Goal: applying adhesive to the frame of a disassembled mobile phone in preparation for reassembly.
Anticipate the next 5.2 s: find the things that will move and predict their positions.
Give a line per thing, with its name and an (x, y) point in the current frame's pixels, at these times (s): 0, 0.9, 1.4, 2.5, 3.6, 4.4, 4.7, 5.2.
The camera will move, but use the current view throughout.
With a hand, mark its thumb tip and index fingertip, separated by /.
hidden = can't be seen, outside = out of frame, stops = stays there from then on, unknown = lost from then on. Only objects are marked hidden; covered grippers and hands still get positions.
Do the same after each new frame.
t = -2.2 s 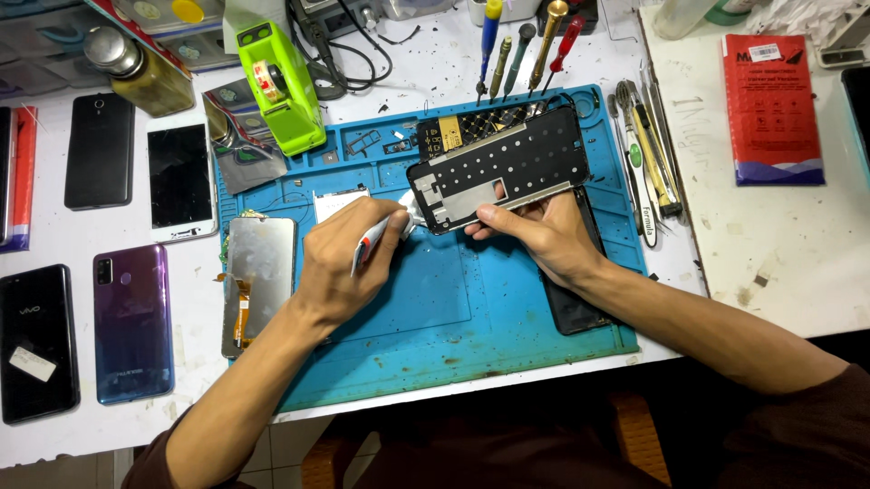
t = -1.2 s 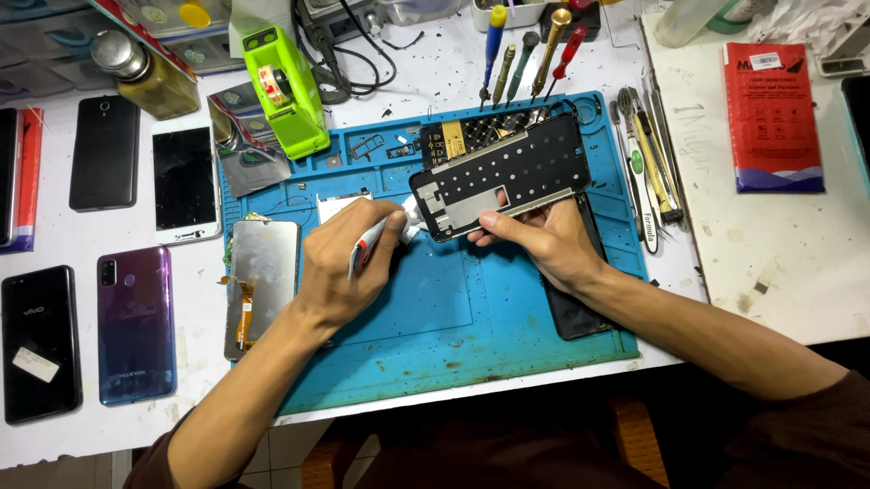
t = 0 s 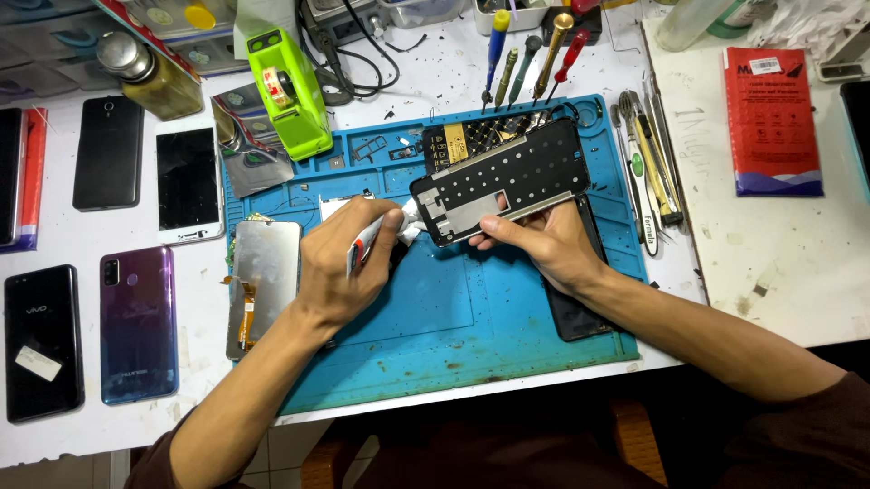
black and silver phone frame: (499, 182) (498, 182) (498, 183) (496, 183) (495, 185) (500, 181) (500, 182) (477, 187)
white and red glue tube: (363, 243) (357, 241) (353, 237) (350, 236) (350, 234) (334, 202) (360, 223) (329, 196)
left hand: (394, 212)/(402, 216) (387, 210)/(397, 212) (385, 206)/(392, 209) (383, 204)/(391, 208) (373, 201)/(383, 201) (360, 188)/(373, 199) (384, 211)/(406, 229) (349, 178)/(369, 188)
right hand: (482, 223)/(493, 211) (481, 222)/(491, 211) (481, 224)/(492, 210) (481, 225)/(493, 211) (480, 227)/(491, 214) (484, 224)/(490, 209) (486, 222)/(477, 204) (615, 161)/(466, 177)

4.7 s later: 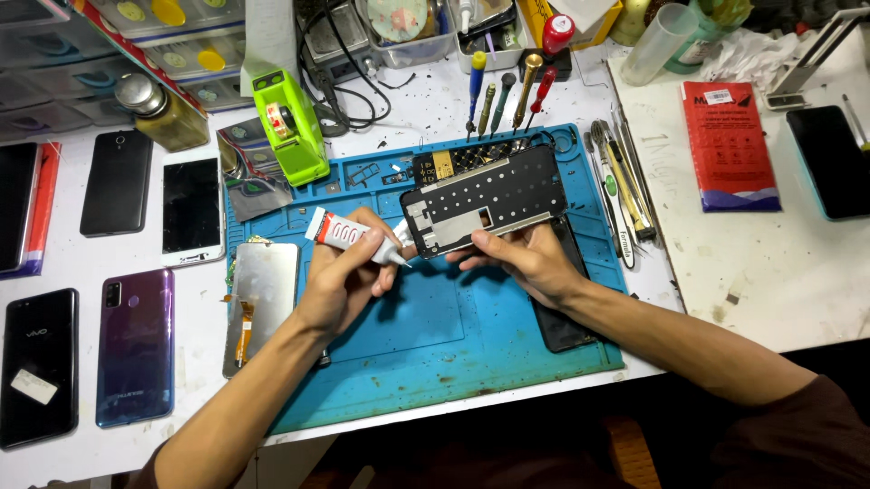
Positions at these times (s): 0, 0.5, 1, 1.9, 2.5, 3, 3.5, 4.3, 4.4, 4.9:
black and silver phone frame: (484, 201) (462, 204) (471, 225) stops
white and red glue tube: (355, 238) (326, 215) (322, 213) (354, 222) (364, 216) (367, 218) (375, 225) (368, 220) (365, 218) (355, 216)
left hand: (377, 227)/(397, 244) (344, 198)/(363, 207) (345, 197)/(362, 207) (379, 209)/(395, 209) (346, 199)/(402, 194) (336, 195)/(399, 195) (360, 199)/(406, 211) (380, 210)/(401, 218) (374, 206)/(403, 214) (364, 200)/(400, 202)
right hand: (472, 237)/(464, 222) (582, 178)/(451, 196) (539, 177)/(453, 197) (516, 182)/(466, 189) (519, 182)/(466, 194) (517, 184)/(463, 199) (515, 187)/(462, 200) (517, 188)/(459, 194) stops

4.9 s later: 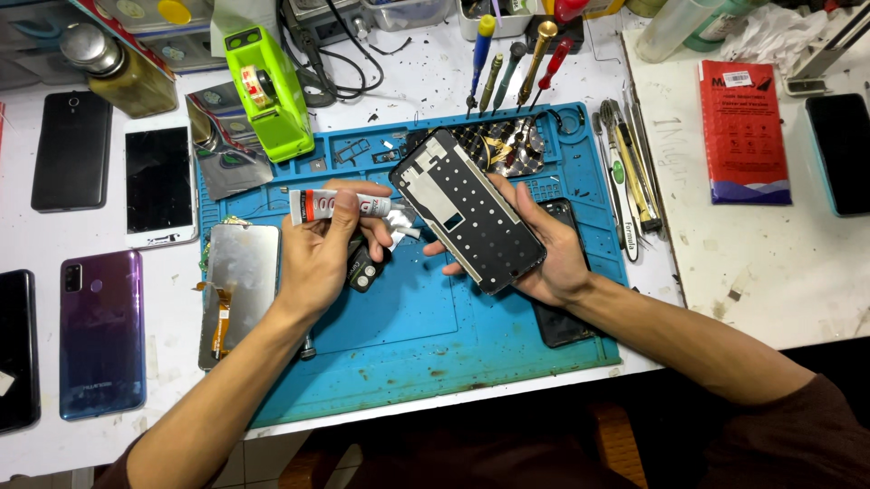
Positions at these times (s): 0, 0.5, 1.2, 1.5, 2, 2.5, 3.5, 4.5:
white and red glue tube: (340, 205) (340, 206) (338, 208) (331, 211) (340, 216) (343, 219) stops
left hand: (350, 188)/(390, 190) (353, 189)/(390, 191) (368, 195)/(387, 189) (362, 196)/(375, 193) (368, 198)/(375, 199) (371, 202)/(377, 201) stops

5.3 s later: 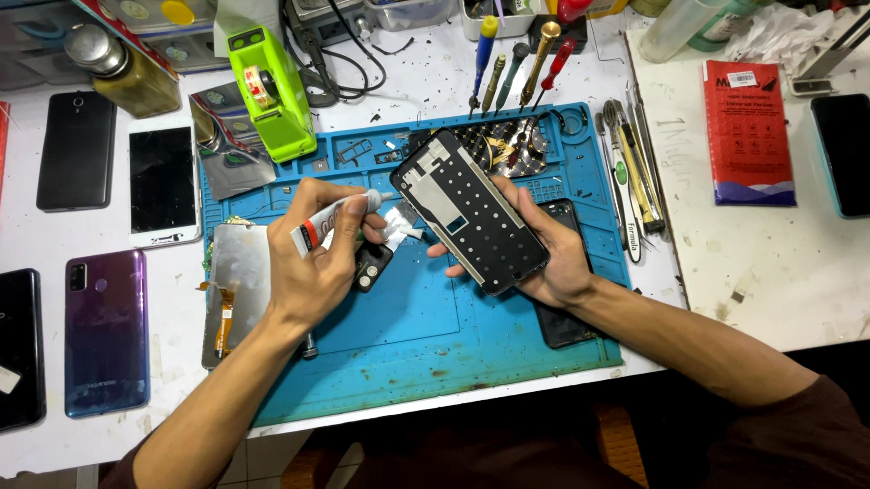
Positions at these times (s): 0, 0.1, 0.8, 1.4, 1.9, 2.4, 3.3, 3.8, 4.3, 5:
white and red glue tube: (333, 219) (332, 217) (338, 223) (349, 231) (359, 240) (369, 245) (352, 236) (333, 224) (358, 241) (415, 295)
left hand: (359, 197)/(365, 199) (356, 195)/(362, 196) (366, 200)/(369, 202) (375, 211)/(380, 217) (384, 219)/(390, 222) (395, 228)/(402, 226) (379, 215)/(385, 218) (358, 199)/(364, 202) (385, 220)/(389, 224) (444, 283)/(451, 287)

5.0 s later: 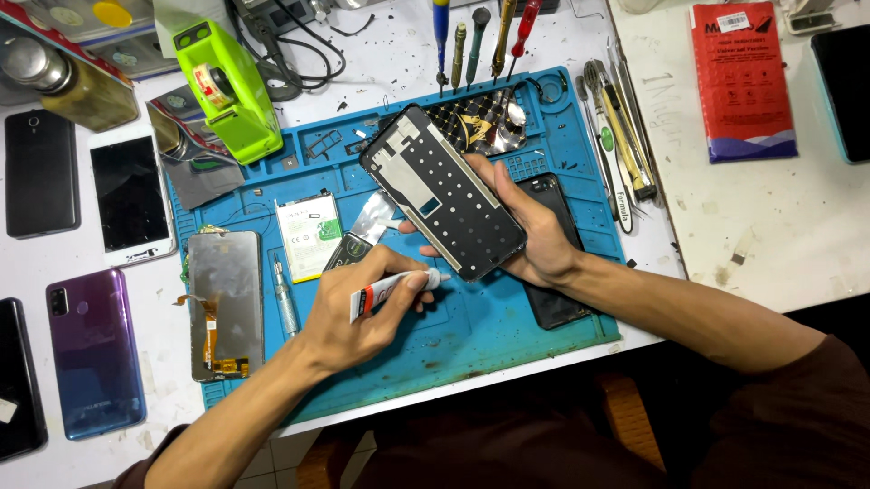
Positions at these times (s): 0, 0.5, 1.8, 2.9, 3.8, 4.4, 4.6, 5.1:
white and red glue tube: (389, 289) (404, 299) (411, 296) (410, 295) (406, 300) (403, 297) stops
left hand: (419, 274)/(426, 277) (434, 285)/(444, 286) (443, 286)/(453, 285) (446, 286)/(454, 285) (441, 285)/(449, 291) stops
right hand: (497, 162)/(434, 160) (495, 165)/(429, 163) (490, 170)/(422, 168) stops

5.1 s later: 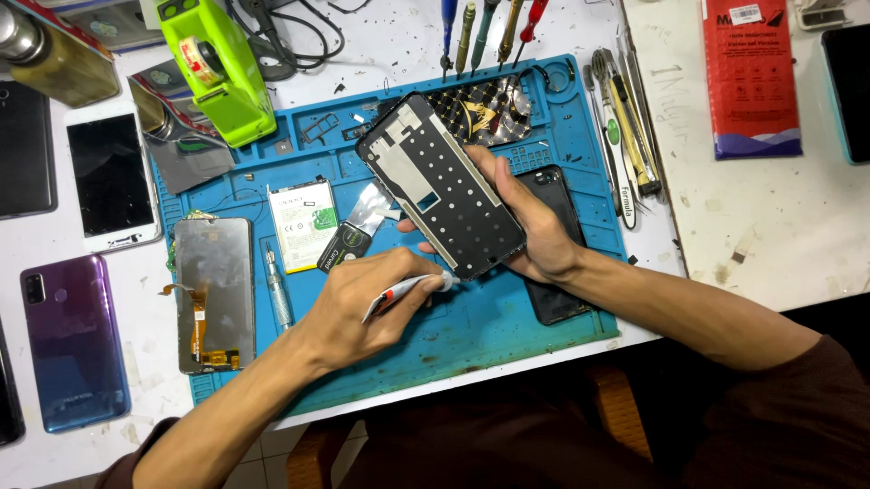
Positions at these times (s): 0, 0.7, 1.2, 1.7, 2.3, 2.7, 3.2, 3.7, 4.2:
white and red glue tube: (400, 291) (396, 289) (401, 290) (393, 283) stops
left hand: (438, 276)/(445, 282) (432, 276)/(441, 281) (438, 276)/(447, 281) (430, 272)/(439, 275) (428, 271)/(436, 273) (424, 268)/(433, 270) (417, 264)/(426, 268) stops

